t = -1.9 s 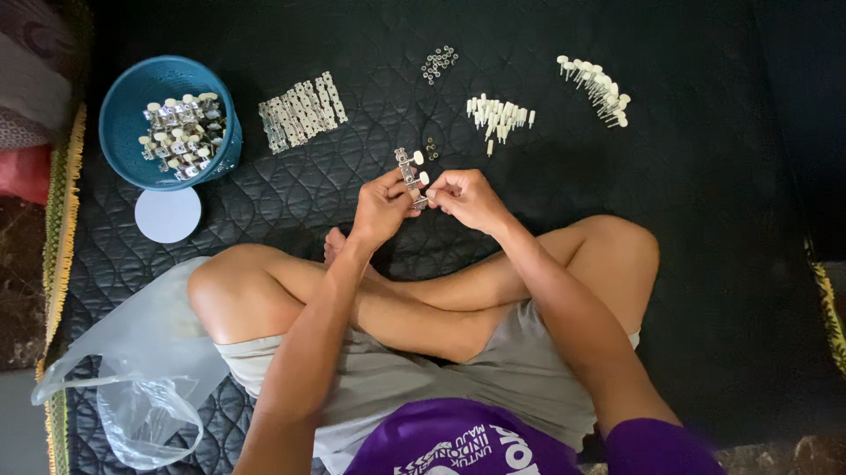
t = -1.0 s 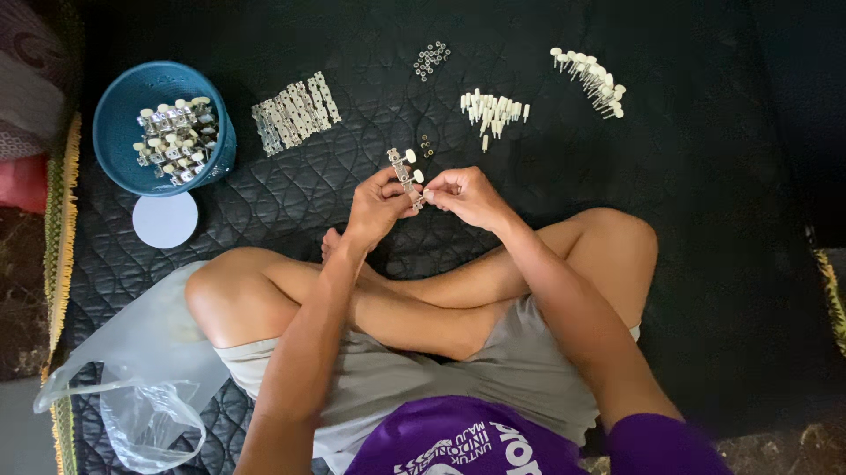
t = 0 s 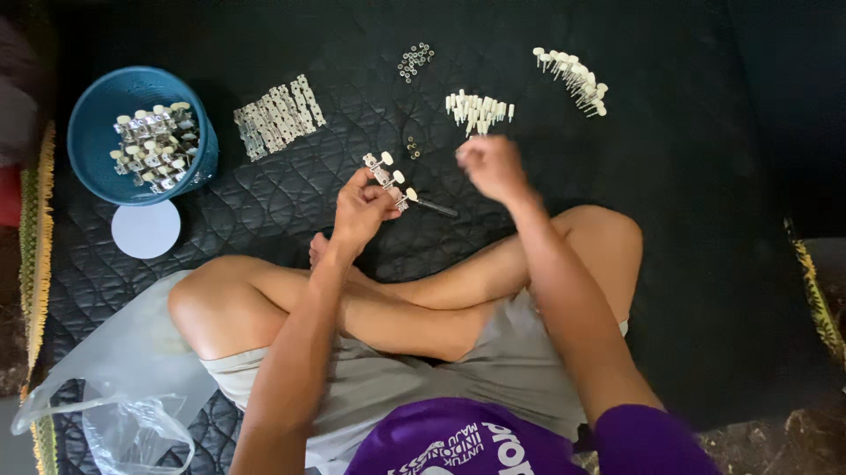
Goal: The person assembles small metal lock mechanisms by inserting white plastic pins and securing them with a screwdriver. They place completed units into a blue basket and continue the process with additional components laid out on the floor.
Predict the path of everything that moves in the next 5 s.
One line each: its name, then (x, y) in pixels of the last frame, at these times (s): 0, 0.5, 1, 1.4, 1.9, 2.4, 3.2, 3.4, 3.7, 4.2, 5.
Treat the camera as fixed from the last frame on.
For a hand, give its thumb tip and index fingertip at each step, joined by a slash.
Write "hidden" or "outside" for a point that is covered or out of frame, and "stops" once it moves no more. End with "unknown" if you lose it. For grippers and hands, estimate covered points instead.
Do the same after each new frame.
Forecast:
metal tuner plate with three white knobs: (387, 183) (390, 181) (387, 179) (390, 179) (394, 181) (382, 176) (387, 171) (403, 164) (411, 186) (410, 199) (400, 193)
white plastic pin: (470, 144) (470, 143) (455, 154) hidden hidden hidden hidden hidden hidden hidden hidden
left hand: (395, 192)/(384, 179) (398, 190)/(391, 175) (394, 189)/(388, 170) (398, 189)/(392, 169) (402, 190)/(398, 172) (392, 183)/(387, 167) (376, 172)/(388, 174) (389, 181)/(406, 176) (372, 174)/(385, 171) (415, 212)/(412, 196) (403, 198)/(406, 195)
right hand: (460, 153)/(456, 154) (473, 149)/(472, 139) (453, 154)/(461, 141) (416, 187)/(413, 180) (406, 194)/(405, 193) (402, 206)/(395, 189) (421, 168)/(414, 165) (437, 150)/(427, 151) (436, 157)/(428, 165) (415, 180)/(413, 190) (411, 175)/(409, 182)

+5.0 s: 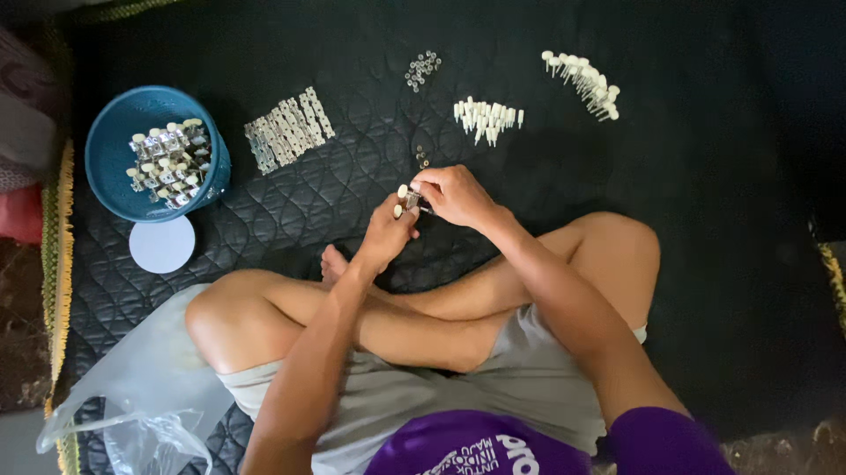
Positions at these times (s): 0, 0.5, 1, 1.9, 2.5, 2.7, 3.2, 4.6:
metal tuner plate with three white knobs: (410, 203) (401, 199) (398, 189) (401, 191) (407, 197) stops
left hand: (412, 208)/(415, 205) (406, 197)/(410, 201) (403, 190)/(405, 187) (403, 200)/(403, 189) (410, 202)/(406, 185) stops
right hand: (420, 185)/(418, 192) (425, 93)/(422, 90) (414, 93)/(416, 89) (431, 184)/(427, 180) (414, 186)/(412, 182) (414, 187)/(412, 185) stops

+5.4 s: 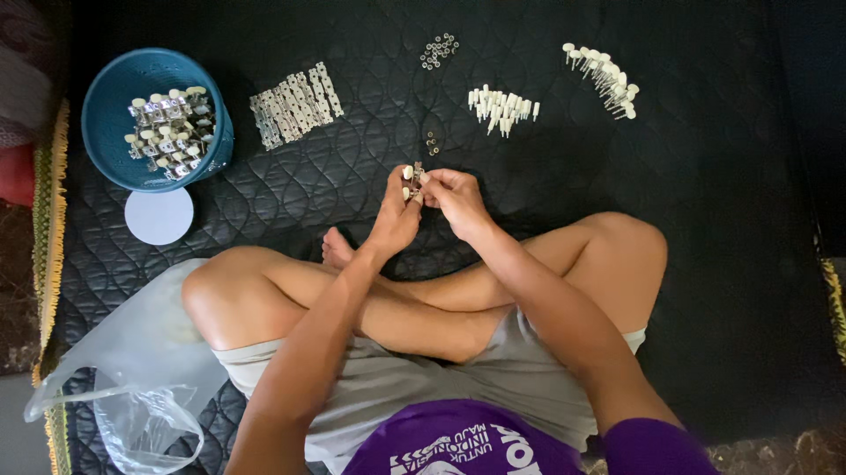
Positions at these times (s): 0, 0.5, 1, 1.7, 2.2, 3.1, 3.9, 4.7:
black-handled screwdriver: (441, 199) (441, 199) (441, 199) (441, 199) (441, 199) (452, 148) (445, 161) (439, 168)
left hand: (417, 193)/(407, 168) (418, 197)/(416, 179) (421, 199)/(422, 189) (424, 199)/(428, 187) (418, 196)/(420, 182) (416, 194)/(416, 179) (416, 195)/(416, 182) (414, 196)/(413, 185)
right hand: (420, 176)/(418, 180) (419, 177)/(421, 177) (423, 180)/(424, 176) (423, 179)/(422, 176) (451, 162)/(448, 164) (473, 150)/(458, 145) (462, 159)/(447, 158) (456, 164)/(440, 166)

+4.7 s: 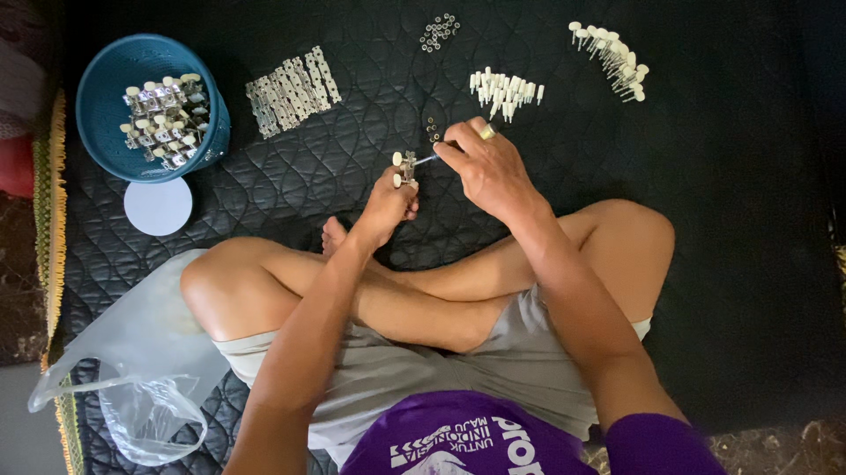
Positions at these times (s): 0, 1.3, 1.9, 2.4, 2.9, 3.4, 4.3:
metal tuner plate with three white knobs: (407, 177) (400, 175) (400, 176) (400, 176) (400, 174) (398, 172) (393, 167)
left hand: (415, 184)/(413, 174) (398, 181)/(387, 162) (402, 183)/(389, 163) (401, 185)/(389, 165) (403, 184)/(390, 163) (401, 184)/(386, 157) (397, 182)/(368, 146)
right hand: (455, 151)/(439, 154) (452, 166)/(455, 162) (453, 172)/(451, 163) (448, 173)/(450, 167) (447, 164)/(445, 163) (452, 166)/(447, 162) (441, 179)/(441, 160)

